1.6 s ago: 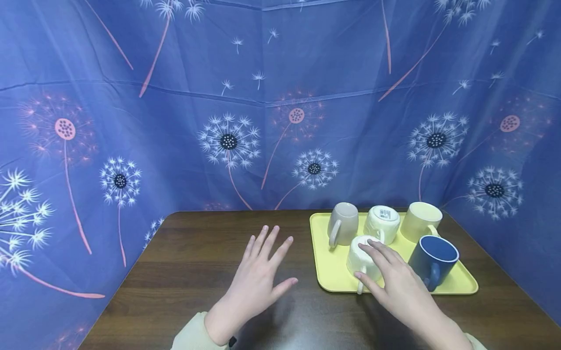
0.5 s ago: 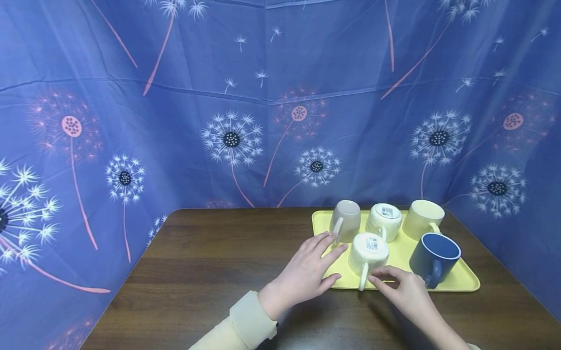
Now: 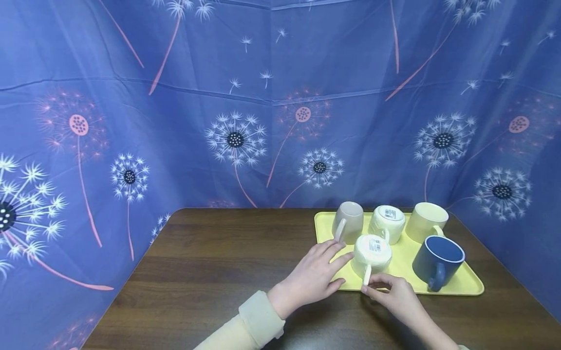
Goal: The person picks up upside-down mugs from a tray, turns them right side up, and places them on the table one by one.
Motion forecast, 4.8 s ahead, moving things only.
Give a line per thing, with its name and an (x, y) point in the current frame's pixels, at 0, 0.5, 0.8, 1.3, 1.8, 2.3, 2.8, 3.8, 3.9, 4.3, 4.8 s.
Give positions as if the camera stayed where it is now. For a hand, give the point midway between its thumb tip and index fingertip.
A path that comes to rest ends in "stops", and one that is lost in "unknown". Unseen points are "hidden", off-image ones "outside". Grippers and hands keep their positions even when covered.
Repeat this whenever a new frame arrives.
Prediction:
white embossed mug: (371, 258) (370, 257) (370, 257) (373, 255) (371, 256) (364, 258) (361, 260) (345, 273) (343, 273) (335, 274) (333, 278)
left hand: (356, 269) (352, 273) (351, 272) (348, 265) (341, 258) (338, 257) (336, 253) (339, 247) (340, 247) (342, 251) (343, 257)
right hand: (370, 290) (369, 291) (371, 289) (376, 278) (384, 270) (383, 261) (382, 256) (367, 257) (364, 257) (354, 256) (349, 256)

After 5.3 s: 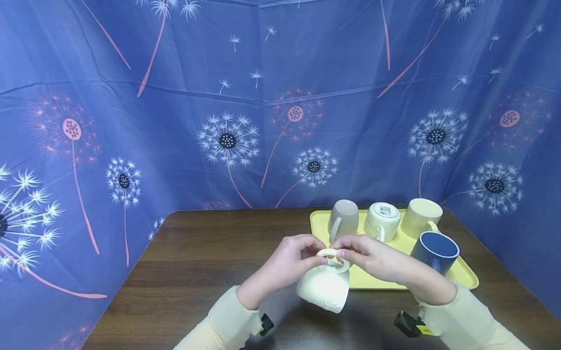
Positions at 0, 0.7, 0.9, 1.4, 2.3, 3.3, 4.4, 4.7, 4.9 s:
white embossed mug: (324, 283) (322, 280) (322, 277) (327, 274) (329, 275) (335, 278) (340, 280) stops
left hand: (333, 259) (328, 258) (326, 256) (327, 255) (327, 256) (323, 258) (318, 260) (320, 264) (322, 267)
right hand: (339, 258) (338, 253) (337, 252) (340, 251) (341, 254) (338, 251) (332, 261) (331, 265) (330, 267)

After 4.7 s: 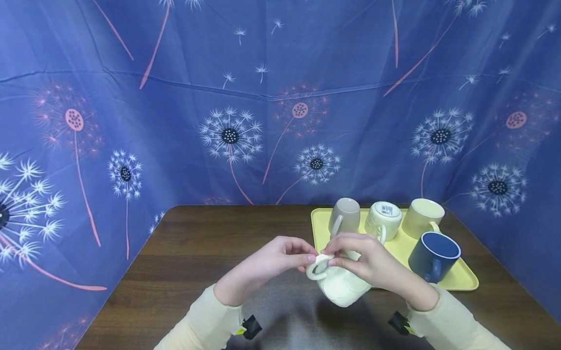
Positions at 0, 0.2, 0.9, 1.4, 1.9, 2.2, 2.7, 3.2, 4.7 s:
white embossed mug: (342, 279) (341, 280) (340, 281) (338, 279) (337, 277) (333, 266) (319, 249) (306, 240) (283, 208)
left hand: (322, 262) (324, 265) (326, 276) (325, 279) (324, 278) (318, 272) (304, 265) (296, 258) (288, 227)
right hand: (333, 263) (332, 265) (328, 269) (327, 270) (330, 267) (338, 255) (358, 244) (393, 227) (464, 259)

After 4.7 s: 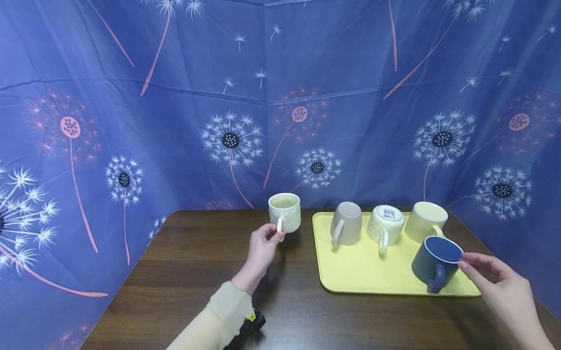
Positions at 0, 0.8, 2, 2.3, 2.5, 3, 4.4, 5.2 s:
left hand: (289, 232) (292, 231) (294, 240) (295, 243) (296, 243) (292, 244) (283, 241) (284, 241)
right hand: (470, 263) (459, 278) (449, 284) (443, 289) (443, 289) (443, 289) (450, 279) (453, 268)

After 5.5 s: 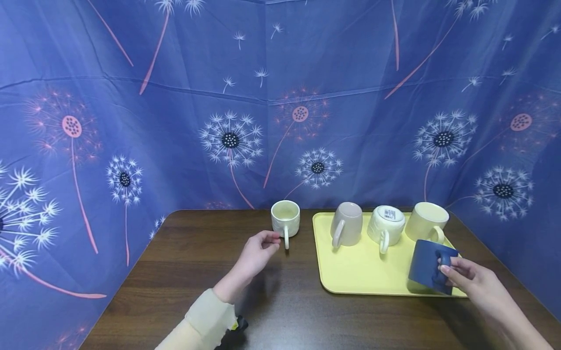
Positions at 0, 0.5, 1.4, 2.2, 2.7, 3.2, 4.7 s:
dark blue mug: (433, 266) (424, 263) (404, 256) (378, 256) (365, 263) (352, 272) (338, 291)
left hand: (284, 242) (284, 243) (290, 245) (307, 242) (320, 248) (328, 252) (340, 268)
right hand: (451, 269) (444, 263) (429, 253) (400, 254) (386, 256) (370, 261) (346, 275)

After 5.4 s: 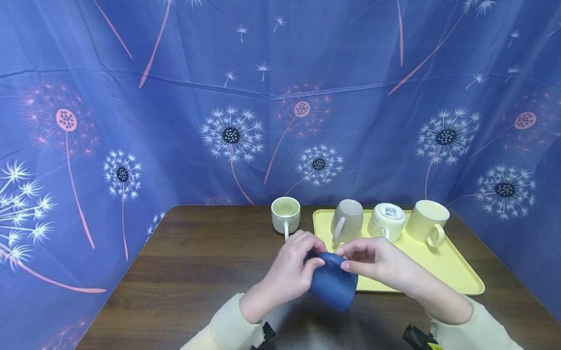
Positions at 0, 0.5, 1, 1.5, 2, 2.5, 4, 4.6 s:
dark blue mug: (333, 282) (328, 276) (324, 272) (324, 271) (329, 273) (334, 276) (344, 287) (346, 296)
left hand: (331, 259) (326, 254) (321, 251) (319, 253) (322, 256) (322, 261) (323, 272) (330, 283)
right hand: (345, 264) (346, 256) (342, 260) (343, 259) (347, 260) (348, 261) (344, 270) (340, 279)

